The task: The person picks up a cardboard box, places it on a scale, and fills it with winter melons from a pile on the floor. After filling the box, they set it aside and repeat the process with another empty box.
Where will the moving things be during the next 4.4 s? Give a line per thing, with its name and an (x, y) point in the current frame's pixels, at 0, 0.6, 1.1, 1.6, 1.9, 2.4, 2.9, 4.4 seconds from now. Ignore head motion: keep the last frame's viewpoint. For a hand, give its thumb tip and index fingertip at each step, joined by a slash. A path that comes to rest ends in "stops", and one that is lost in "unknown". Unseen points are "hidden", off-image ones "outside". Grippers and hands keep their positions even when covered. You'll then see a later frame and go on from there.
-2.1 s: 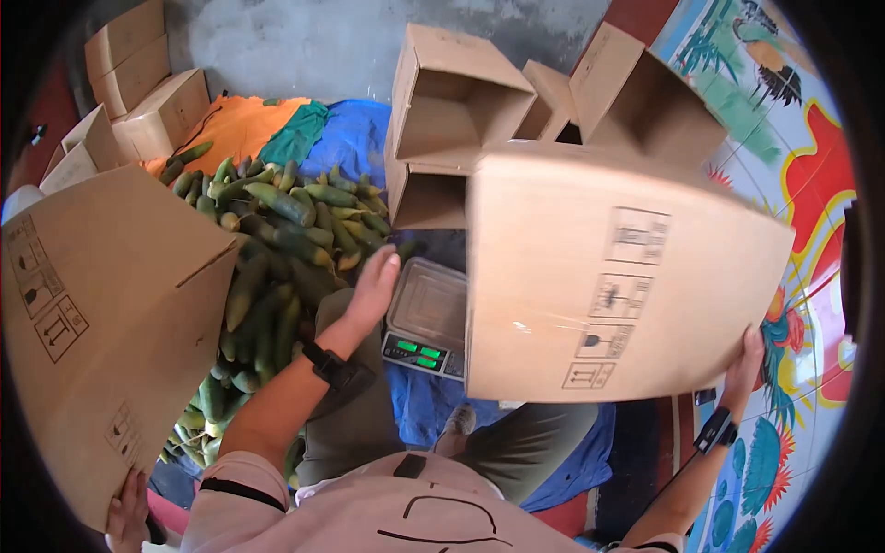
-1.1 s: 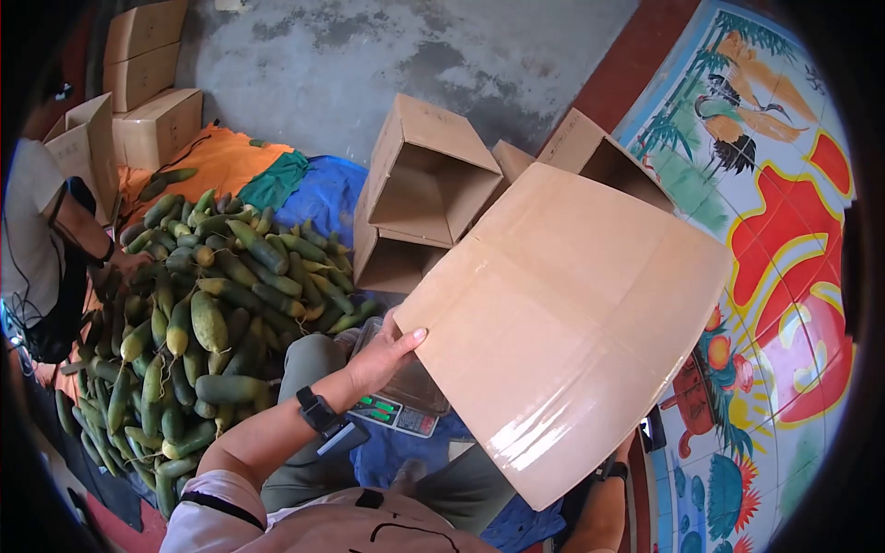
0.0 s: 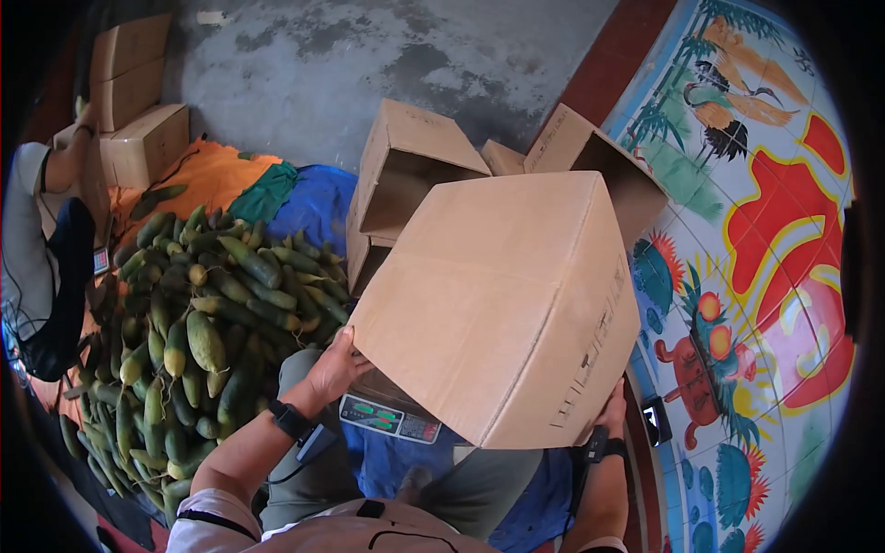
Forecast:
open cardboard box with printed handling symbols: (498, 307) (506, 321) (513, 330) (509, 345) (485, 347) (472, 318) (458, 305) (450, 304)
left hand: (349, 325)/(369, 322) (361, 333)/(375, 333) (371, 339)/(385, 341) (378, 345)/(378, 341) (394, 354)/(393, 351) (371, 328)/(383, 358) (368, 330)/(377, 359) (301, 373)/(288, 357)
right hand: (622, 377)/(602, 374) (640, 373)/(623, 364) (646, 373)/(630, 365) (624, 346)/(618, 345) (571, 343)/(578, 348) (494, 330)/(516, 329) (475, 341)/(495, 336) (518, 405)/(524, 391)

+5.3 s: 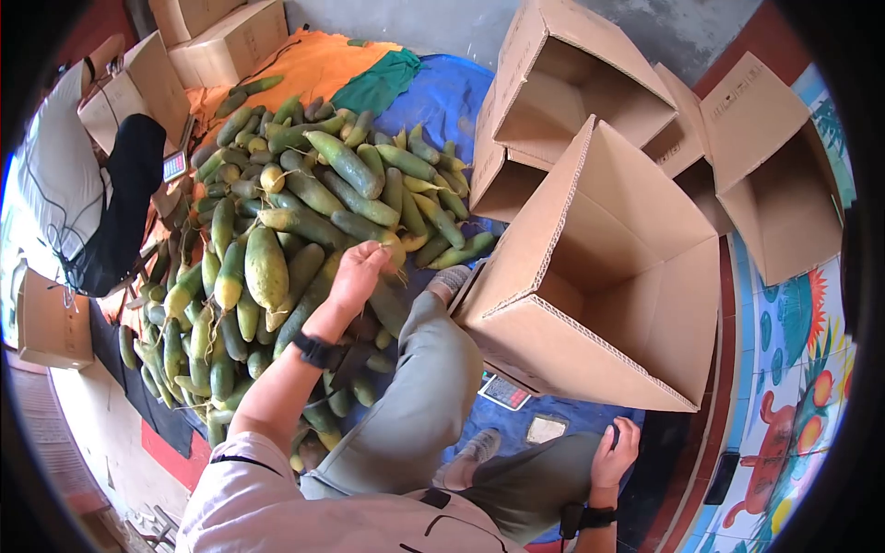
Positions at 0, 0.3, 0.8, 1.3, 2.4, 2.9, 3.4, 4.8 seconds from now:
small yellow-green winter melon with stem: (391, 252) (352, 234) outside (667, 440) hidden hidden hidden hidden
long dark green winter melon with yellowish end: (389, 307) (389, 307) (389, 307) (389, 307) (389, 307) (389, 307) (389, 307) (383, 336)
left hand: (386, 250)/(387, 266) (290, 264)/(300, 300) outside (517, 476)/(552, 446) (530, 350)/(582, 303) (515, 350)/(566, 306) (356, 335)/(355, 314) (371, 355)/(365, 326)
right hand: (611, 430)/(618, 421) (609, 433)/(615, 425) (541, 518)/(601, 494) (646, 503)/(685, 447) (634, 351)/(627, 362) (645, 405)/(661, 371) (630, 442)/(642, 424) (612, 441)/(617, 430)

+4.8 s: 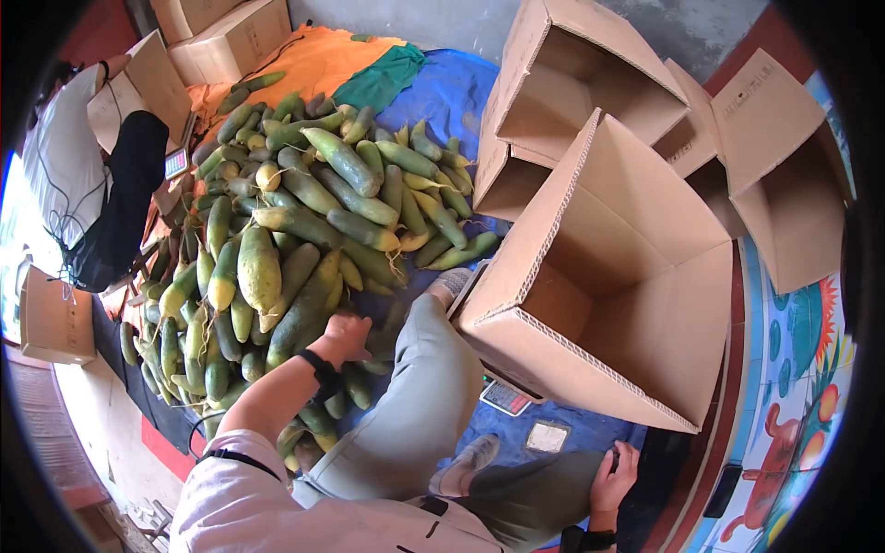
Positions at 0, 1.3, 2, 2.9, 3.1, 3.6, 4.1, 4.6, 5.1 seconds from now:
long dark green winter melon with yellowish end: (379, 339) outside (692, 434) hidden hidden hidden hidden hidden hidden
left hand: (366, 358)/(361, 328) (354, 541)/(384, 488) (545, 450)/(568, 369) (544, 401)/(587, 345) (539, 394)/(582, 337) (325, 346)/(321, 319) (365, 372)/(362, 358) (387, 364)/(387, 362) (386, 357)/(385, 359)
right hand: (611, 455)/(618, 444) outside (686, 525)/(742, 482) (654, 379)/(644, 376) (660, 403)/(655, 390) (661, 474)/(678, 455) (604, 462)/(615, 446) (606, 459)/(617, 445) (604, 454)/(613, 440)

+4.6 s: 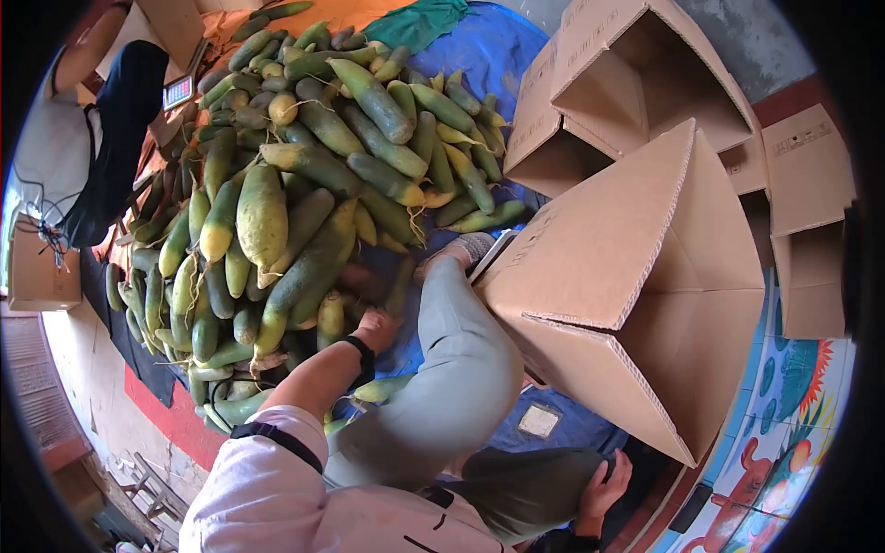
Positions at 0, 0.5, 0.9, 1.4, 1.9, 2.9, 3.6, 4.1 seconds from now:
short pale green winter melon: (400, 286) (400, 286) (400, 286) (400, 286) (400, 279) (360, 288) (452, 426) (497, 503)
left hand: (392, 329)/(391, 326) (390, 320)/(389, 321) (396, 320)/(388, 317) (401, 307)/(391, 305) (410, 311)/(397, 314) (340, 294)/(339, 302) (402, 517)/(426, 459) (455, 535)/(465, 501)
right hand: (606, 464)/(618, 451) (605, 459)/(616, 446) (604, 460)/(612, 449) (603, 459)/(610, 450) (602, 456)/(609, 448) (605, 471)/(610, 470) (571, 542)/(613, 524) (535, 548)/(577, 521)

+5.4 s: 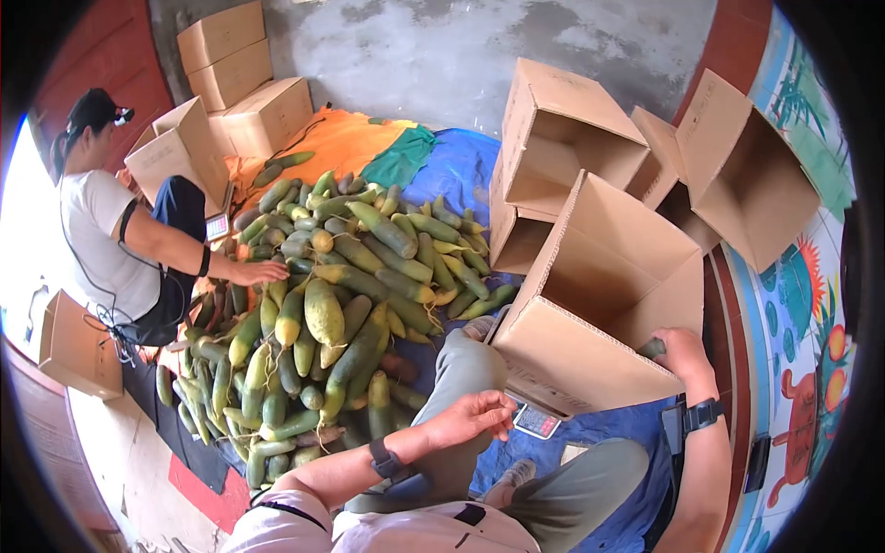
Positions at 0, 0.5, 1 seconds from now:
left hand: (507, 409)/(515, 411) (478, 404)/(487, 405) (342, 405)/(340, 401)
right hand: (659, 360)/(656, 342) (671, 360)/(674, 351) (664, 426)/(667, 414)

